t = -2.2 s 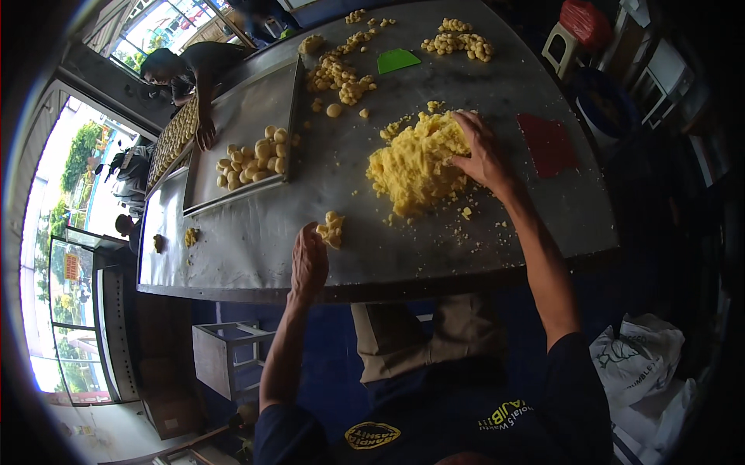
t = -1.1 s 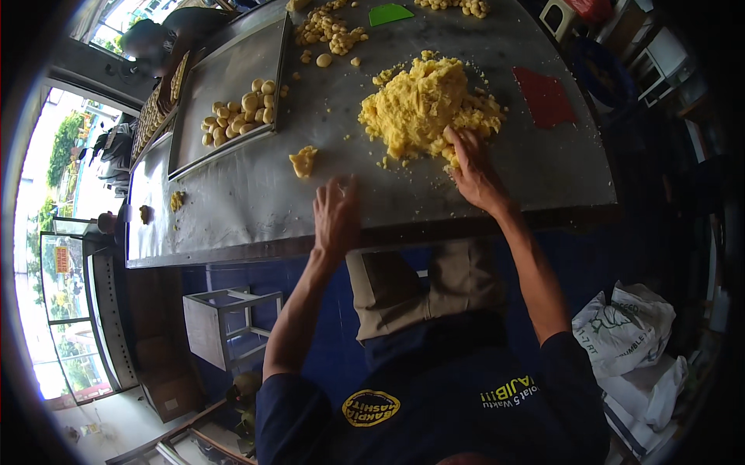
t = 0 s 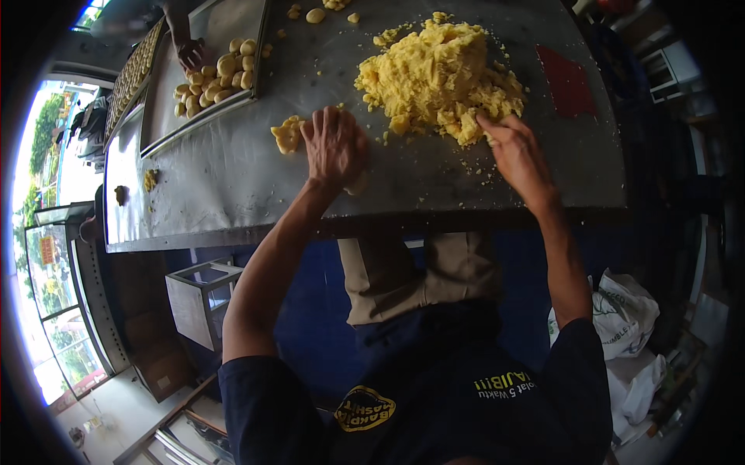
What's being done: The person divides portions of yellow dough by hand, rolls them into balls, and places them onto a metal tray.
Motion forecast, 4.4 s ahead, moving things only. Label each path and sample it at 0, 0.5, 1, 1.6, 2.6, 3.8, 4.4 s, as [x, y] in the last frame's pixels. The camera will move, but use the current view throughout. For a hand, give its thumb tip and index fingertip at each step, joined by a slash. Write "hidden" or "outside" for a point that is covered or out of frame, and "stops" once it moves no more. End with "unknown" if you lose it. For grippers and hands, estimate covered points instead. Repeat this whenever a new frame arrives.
yellow dough ball: [355, 183] [362, 175] [363, 176] [344, 174] [433, 150] [414, 176] [393, 155]
left hand: [363, 134]/[353, 125] [365, 169]/[347, 156] [355, 172]/[346, 170] [341, 171]/[336, 168] [425, 154]/[425, 142] [429, 184]/[421, 166] [387, 147]/[398, 151]
right hand: [494, 143]/[488, 119] [496, 161]/[491, 135] [511, 155]/[501, 133] [509, 178]/[498, 157] [441, 163]/[437, 136] [415, 172]/[399, 133] [479, 131]/[492, 99]

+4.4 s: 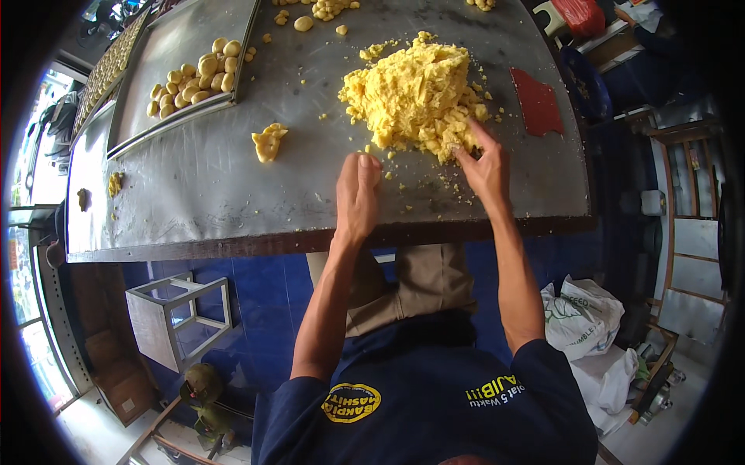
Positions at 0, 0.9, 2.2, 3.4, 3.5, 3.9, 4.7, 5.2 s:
yellow dough ball: [372, 169] [340, 187] hidden hidden hidden hidden hidden hidden
yellow dough ball: hidden hidden hidden hidden hidden [329, 187] [311, 194] [389, 174]
left hand: [368, 160]/[376, 165] [328, 164]/[329, 163] [260, 149]/[257, 153] [324, 193]/[318, 172] [333, 192]/[322, 175] [347, 144]/[331, 127] [310, 191]/[303, 182] [380, 173]/[379, 168]
right hand: [454, 147]/[468, 118] [467, 150]/[464, 128] [481, 169]/[477, 143] [485, 167]/[481, 145] [484, 159]/[480, 140] [487, 163]/[485, 138] [477, 187]/[475, 157] [401, 187]/[393, 163]

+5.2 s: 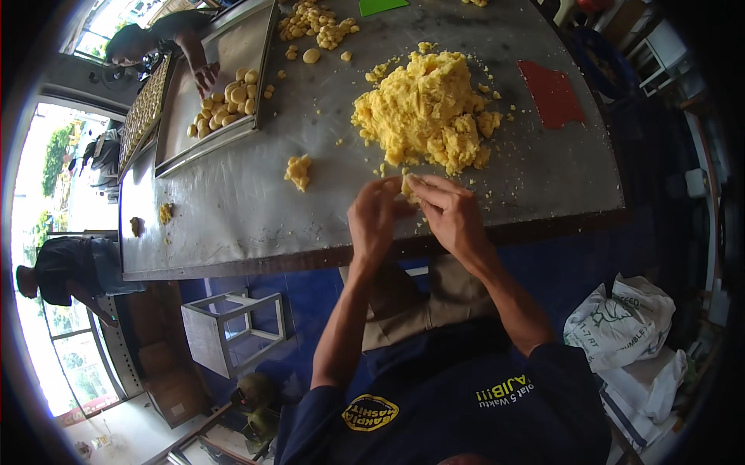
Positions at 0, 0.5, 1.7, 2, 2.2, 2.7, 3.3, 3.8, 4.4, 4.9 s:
yellow dough ball: [409, 188] [398, 199] [357, 203] [347, 204] [347, 204] [337, 215] [283, 123] [253, 70] hidden hidden
yellow dough ball: [311, 56] [311, 56] [311, 56] [311, 56] [311, 56] [311, 56] [311, 56] [270, 77] hidden hidden
left hand: [397, 189]/[398, 184] [414, 210]/[403, 193] [365, 194]/[364, 187] [340, 193]/[342, 190] [323, 159]/[321, 162] [334, 210]/[324, 199] [318, 61]/[307, 63] [260, 67]/[244, 68] [315, 183]/[302, 166] [299, 194]/[292, 182]
right hand: [417, 200]/[405, 179] [404, 213]/[394, 194] [479, 177]/[469, 153] [477, 186]/[469, 157] [475, 187]/[467, 156] [481, 188]/[472, 157] [483, 192]/[470, 156] [478, 196]/[471, 160] [478, 172]/[479, 141] [483, 181]/[485, 152]

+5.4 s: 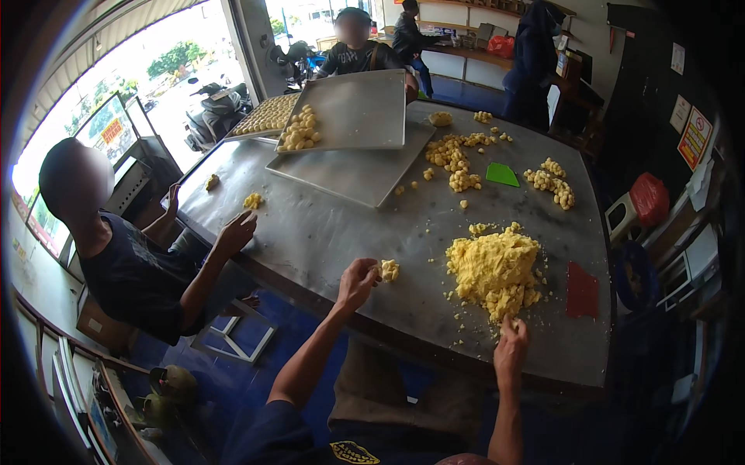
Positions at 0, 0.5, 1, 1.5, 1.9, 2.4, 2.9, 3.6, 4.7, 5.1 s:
yellow dough ball: hidden hidden hidden hidden [410, 316] [449, 316] [446, 320] hidden [422, 310] [417, 316]
left hand: [375, 266]/[378, 261] [415, 316]/[415, 307] [432, 290]/[430, 276] [427, 294]/[423, 286] [408, 311]/[406, 304] [443, 307]/[446, 305] [451, 331]/[447, 316] [459, 319]/[449, 322] [426, 282]/[422, 283] [421, 312]/[424, 300]
right hand: [506, 338]/[514, 315] [512, 332]/[516, 316] [522, 339]/[527, 318] [511, 344]/[509, 327] [459, 335]/[454, 330] [464, 336]/[468, 311] [456, 329]/[455, 314] [500, 315]/[509, 289] [513, 330]/[524, 307] [510, 334]/[521, 310]

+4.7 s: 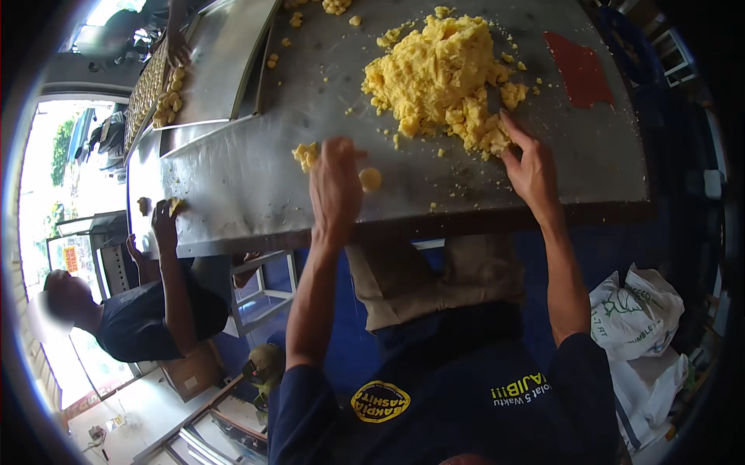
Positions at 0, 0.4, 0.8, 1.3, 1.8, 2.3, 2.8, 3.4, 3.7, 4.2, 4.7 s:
small ragged dough lump: [305, 156] [305, 156] [311, 159] [313, 149] [300, 135] [308, 133] [309, 143] stops
yellow dough ball: [370, 179] [379, 178] [214, 60] stops
yellow dough ball: hidden hidden hidden hidden hidden hidden hidden hidden hidden [361, 192] [414, 175]
left hand: [352, 146]/[353, 146] [371, 183]/[366, 164] [301, 162]/[303, 145] [299, 155]/[303, 148] [291, 143]/[286, 139] [305, 146]/[304, 140] [356, 190]/[356, 179] [367, 143]/[354, 131] [364, 156]/[355, 149] [347, 185]/[339, 179] [413, 180]/[411, 175]
right hand: [505, 147]/[506, 111] [504, 152]/[504, 116] [508, 141]/[498, 115] [511, 146]/[507, 120] [524, 173]/[514, 144] [456, 184]/[446, 176] [474, 199]/[455, 186] [466, 186]/[448, 166] [437, 159]/[425, 148] [439, 191]/[422, 166] [431, 189]/[415, 167]

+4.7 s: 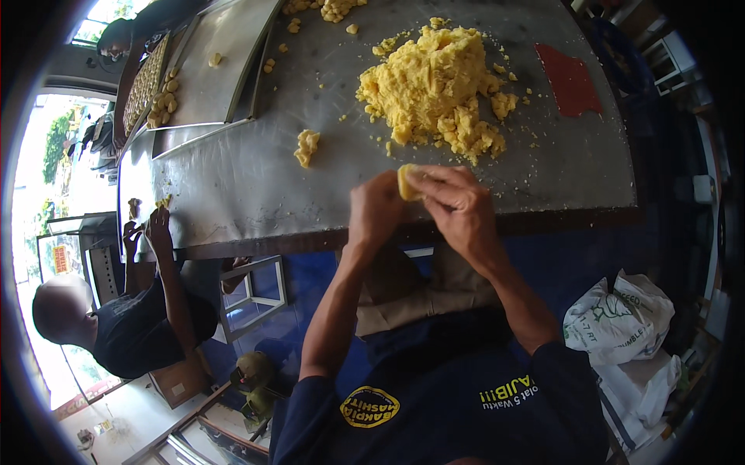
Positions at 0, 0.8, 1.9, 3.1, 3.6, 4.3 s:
small ragged dough lump: [306, 148] [306, 148] [306, 148] [320, 157] [300, 146] [300, 162]
yellow dough ball: [409, 183] [412, 202] [360, 194] hidden hidden hidden
left hand: [407, 187]/[405, 182] [427, 199]/[417, 189] [350, 177]/[351, 176] [317, 146]/[314, 139] [295, 134]/[304, 136] [319, 185]/[321, 164]
right hand: [425, 196]/[411, 174] [425, 183]/[416, 153] [498, 154]/[482, 125] [500, 164]/[495, 140] [509, 149]/[499, 130] [518, 165]/[507, 139]

